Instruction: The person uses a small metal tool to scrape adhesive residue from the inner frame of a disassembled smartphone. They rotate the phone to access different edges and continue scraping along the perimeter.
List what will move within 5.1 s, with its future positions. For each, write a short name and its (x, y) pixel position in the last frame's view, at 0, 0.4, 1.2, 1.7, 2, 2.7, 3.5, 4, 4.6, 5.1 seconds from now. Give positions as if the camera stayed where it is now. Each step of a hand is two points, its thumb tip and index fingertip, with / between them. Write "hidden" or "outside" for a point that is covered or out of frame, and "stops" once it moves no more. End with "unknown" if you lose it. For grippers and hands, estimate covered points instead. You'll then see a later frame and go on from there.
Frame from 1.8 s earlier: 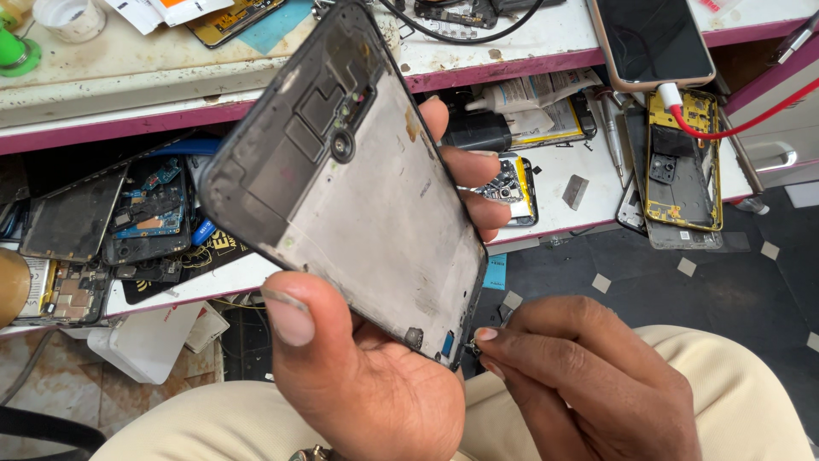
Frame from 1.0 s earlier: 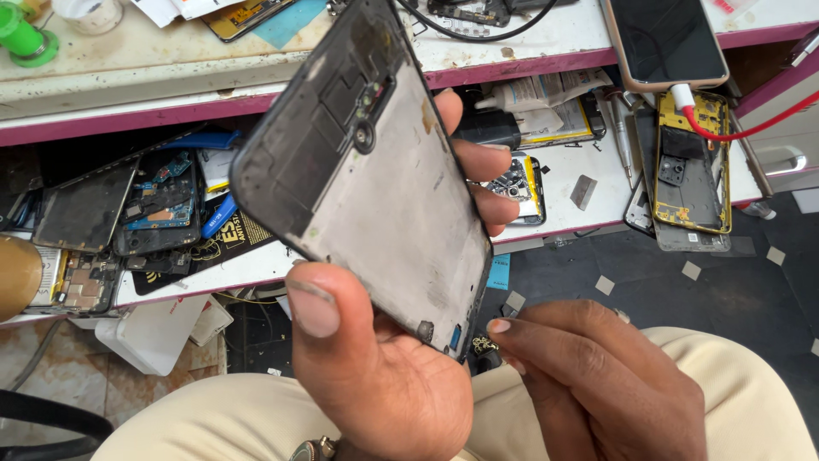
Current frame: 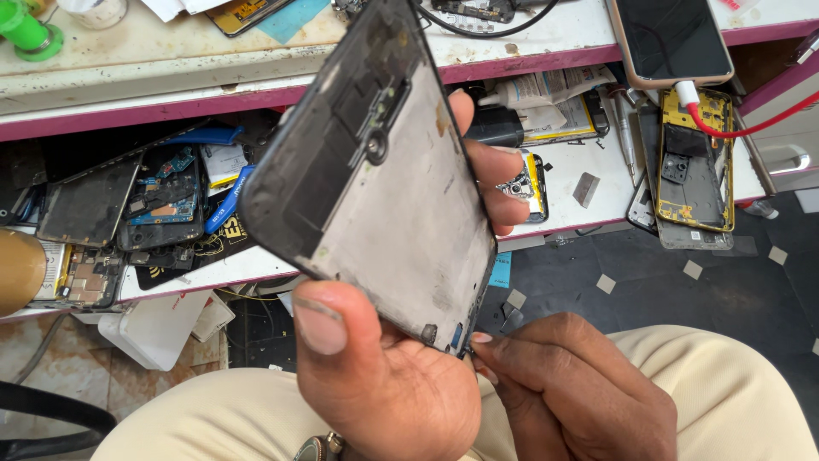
disassembled smartphone frame: (392, 195) (399, 181) (416, 189) (392, 189) (406, 189) (392, 188) (361, 185) (366, 185) (348, 186) (341, 190)
small dark metal scraping tool: (472, 352) (486, 353) (480, 348) (483, 346) (505, 357) (477, 354) (517, 365) stops
left hand: (307, 299)/(433, 113) (298, 282)/(441, 108) (329, 282)/(451, 130) (291, 298)/(435, 104) (312, 284)/(451, 122) (295, 279)/(422, 168) (253, 285)/(402, 112) (259, 290)/(401, 111) (240, 300)/(379, 106) unknown
right hand: (485, 363)/(487, 342) (497, 349)/(507, 332) (491, 358)/(493, 340) (485, 357)/(509, 342) (482, 361)/(504, 350) (482, 360)/(488, 350) (483, 359)/(500, 343) (483, 364)/(495, 343) (480, 364)/(501, 337) (486, 368)/(493, 337)

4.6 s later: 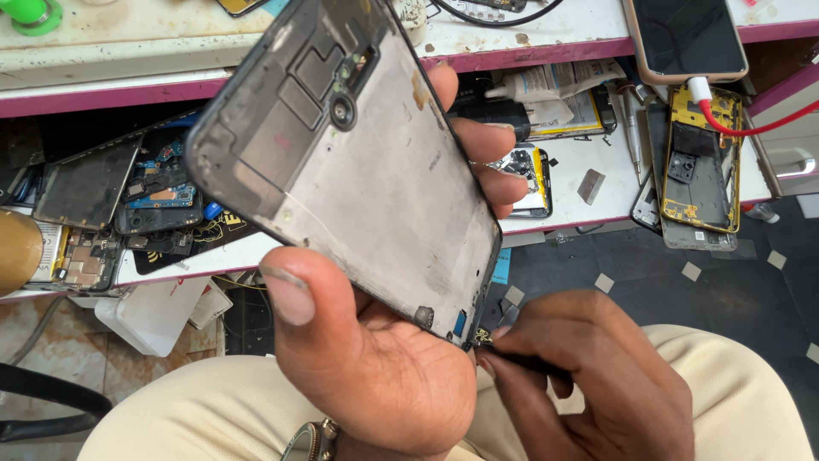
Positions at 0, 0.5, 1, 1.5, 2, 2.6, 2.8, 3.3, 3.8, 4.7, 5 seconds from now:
disassembled smartphone frame: (366, 169) (359, 172) (356, 176) (337, 191) (336, 215) (350, 213) (339, 217) (331, 214) (335, 218) (338, 222) (322, 227)
small dark metal scraping tool: (527, 362) (521, 359) (488, 351) (491, 355) (522, 362) (478, 354) (475, 356) (514, 363) (519, 366) stops
right hand: (486, 359)/(508, 332) (491, 362)/(500, 332) (503, 356)/(497, 341) (503, 358)/(502, 344) (486, 364)/(509, 345) (498, 362)/(493, 347) (497, 362)/(491, 351) (496, 371)/(498, 348) (480, 374)/(493, 354) (472, 380)/(494, 356) (481, 370)/(480, 359)

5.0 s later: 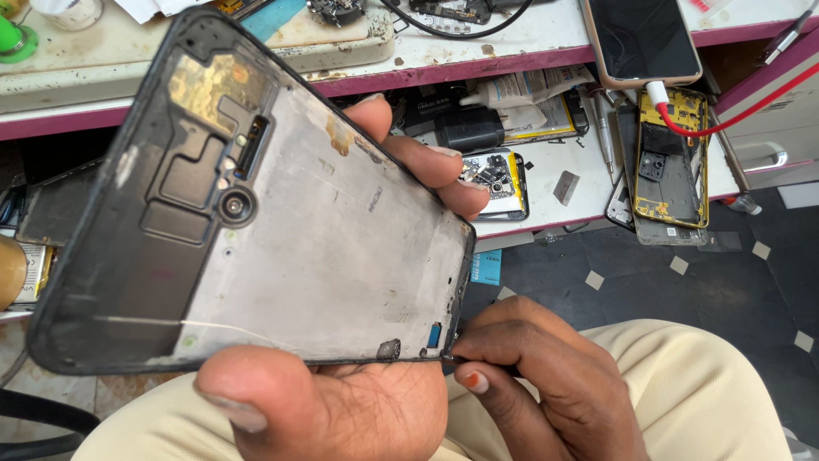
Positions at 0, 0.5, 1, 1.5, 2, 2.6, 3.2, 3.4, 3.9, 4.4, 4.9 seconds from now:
disassembled smartphone frame: (284, 228) (269, 246) (270, 323) (272, 300) (267, 298) (265, 302) (270, 321) (279, 327) (288, 343) (312, 346) (299, 352)
small dark metal scraping tool: (494, 368) (501, 366) (471, 346) (495, 347) (499, 359) (500, 360) (466, 339) (463, 337) (483, 341) (495, 352) (492, 352)
right hand: (462, 369)/(461, 358) (454, 373)/(481, 347) (481, 354)/(482, 347) (468, 359)/(481, 345) (469, 358)/(484, 337) (467, 358)/(479, 335) (479, 347)/(469, 338) (480, 349)/(472, 327) (473, 351)/(473, 342) (467, 359)/(480, 335) (473, 351)/(475, 330)

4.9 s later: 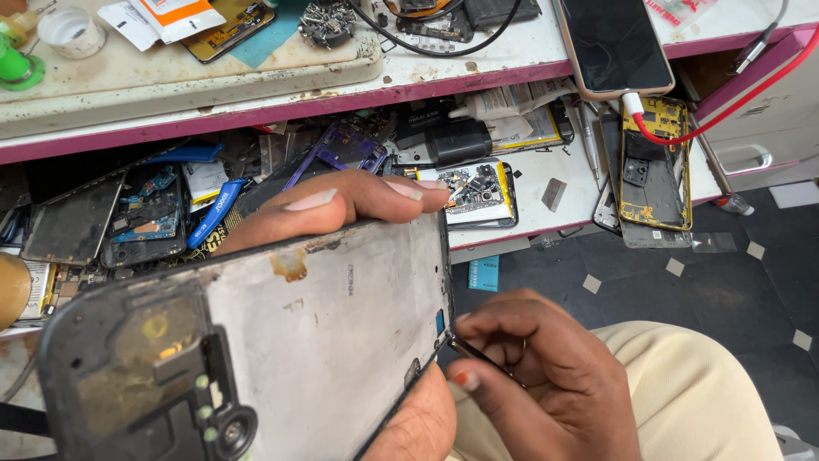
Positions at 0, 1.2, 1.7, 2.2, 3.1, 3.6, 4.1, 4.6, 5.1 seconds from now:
disassembled smartphone frame: (276, 364) (281, 366) (284, 370) (304, 355) (309, 263) (284, 288) (289, 344) (310, 371) (313, 374)
small dark metal scraping tool: (484, 359) (485, 364) (450, 360) (467, 351) (466, 364) (465, 372) (494, 373) (491, 366) (462, 358)
left hand: (411, 330)/(357, 241) (357, 333)/(357, 252) (328, 319)/(342, 259) (348, 317)/(336, 209) (243, 338)/(363, 171) (231, 222)/(350, 180) (265, 296)/(358, 241) (412, 314)/(362, 253) (432, 328)/(367, 253)
right hand: (465, 358)/(468, 338) (457, 368)/(470, 338) (465, 362)/(459, 360) (472, 364)/(469, 343) (442, 395)/(456, 385) (467, 380)/(482, 363) (455, 377)/(479, 351) (460, 369)/(473, 349) (475, 367)/(482, 359)

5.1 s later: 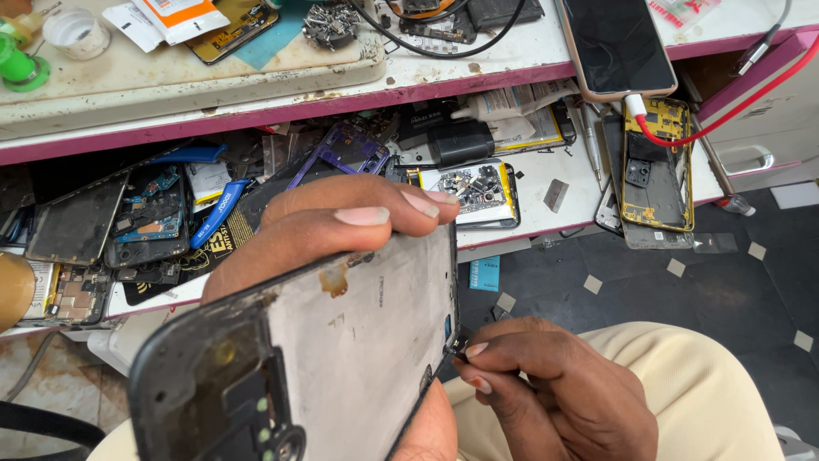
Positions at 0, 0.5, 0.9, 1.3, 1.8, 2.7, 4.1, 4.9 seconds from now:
disassembled smartphone frame: (320, 374) (326, 378) (332, 380) (314, 371) (315, 380) (327, 373) (336, 381) (293, 334)
small dark metal scraping tool: (466, 357) (490, 377) (460, 361) (459, 357) (478, 367) (496, 374) (445, 368) (535, 367)
left hand: (439, 329)/(374, 253) (447, 332)/(375, 264) (460, 335)/(379, 264) (441, 339)/(372, 267) (449, 348)/(367, 271) (450, 347)/(377, 252) (463, 344)/(364, 272) (272, 286)/(368, 216)
right hand: (479, 366)/(486, 359) (454, 375)/(479, 352) (455, 374)/(469, 360) (468, 363)/(463, 359) (458, 380)/(470, 360) (456, 376)/(476, 351) (462, 386)/(456, 360) (470, 380)/(507, 340)

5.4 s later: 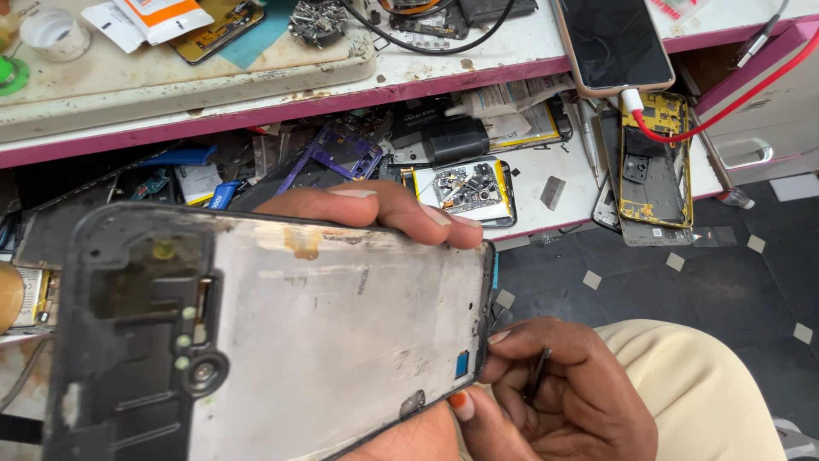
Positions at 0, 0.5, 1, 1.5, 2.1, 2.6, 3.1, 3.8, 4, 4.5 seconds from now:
disassembled smartphone frame: (276, 343) (211, 365) (348, 393) (319, 395) (337, 394) (323, 383) (304, 340) (380, 372) (412, 379) (398, 378)
small dark metal scraping tool: (536, 375) (512, 376) (451, 390) (461, 403) (434, 384) (454, 371) hidden hidden hidden hidden
left hand: (241, 283)/(361, 213) (232, 326)/(324, 259) (431, 333)/(416, 261) (429, 356)/(357, 276) (432, 355)/(371, 286) (438, 347)/(358, 267) (304, 297)/(347, 224) (444, 324)/(405, 246) (464, 337)/(439, 265) (448, 347)/(421, 252)
right hand: (466, 388)/(505, 341) (494, 376)/(493, 335) (460, 385)/(471, 376) (438, 402)/(454, 380) (445, 404)/(442, 372) (472, 380)/(466, 353) (449, 381)/(459, 356) (455, 384)/(474, 374) (456, 380)/(478, 374) (464, 383)/(488, 379)

